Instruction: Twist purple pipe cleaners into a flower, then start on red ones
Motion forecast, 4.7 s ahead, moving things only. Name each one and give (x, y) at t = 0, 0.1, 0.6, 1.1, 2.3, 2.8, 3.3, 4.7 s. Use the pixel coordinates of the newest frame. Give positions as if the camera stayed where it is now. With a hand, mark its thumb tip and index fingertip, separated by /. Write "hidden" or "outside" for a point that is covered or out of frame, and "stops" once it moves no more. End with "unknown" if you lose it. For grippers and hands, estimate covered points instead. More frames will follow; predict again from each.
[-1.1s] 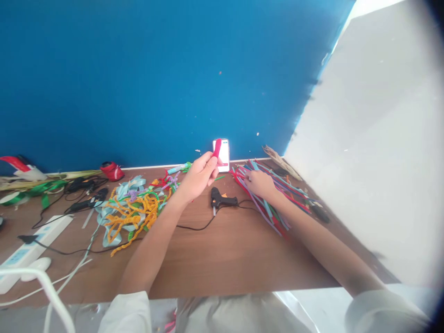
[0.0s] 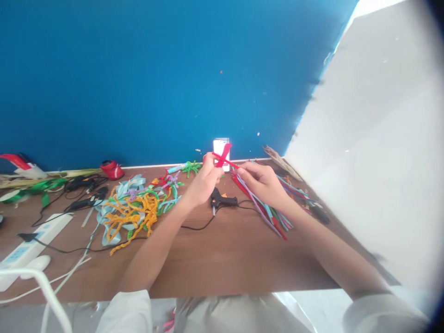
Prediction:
folded red pipe cleaner bunch: (224, 155) (222, 153) (230, 154) (227, 155) (241, 189) (240, 177) (241, 175) (240, 171)
single red pipe cleaner: (232, 165) (232, 164) (233, 165) (233, 166) (236, 180) (235, 173) (235, 174) (233, 171)
left hand: (223, 169)/(221, 168) (222, 167)/(221, 168) (225, 159)/(224, 174) (227, 164)/(227, 174) (238, 185)/(229, 203) (238, 176)/(228, 190) (237, 176)/(230, 188) (235, 175)/(235, 170)
right hand: (238, 170)/(231, 175) (238, 170)/(232, 174) (238, 171)/(231, 174) (239, 170)/(231, 171) (239, 178)/(234, 179) (249, 173)/(235, 172) (238, 180)/(229, 173) (239, 179)/(230, 175)

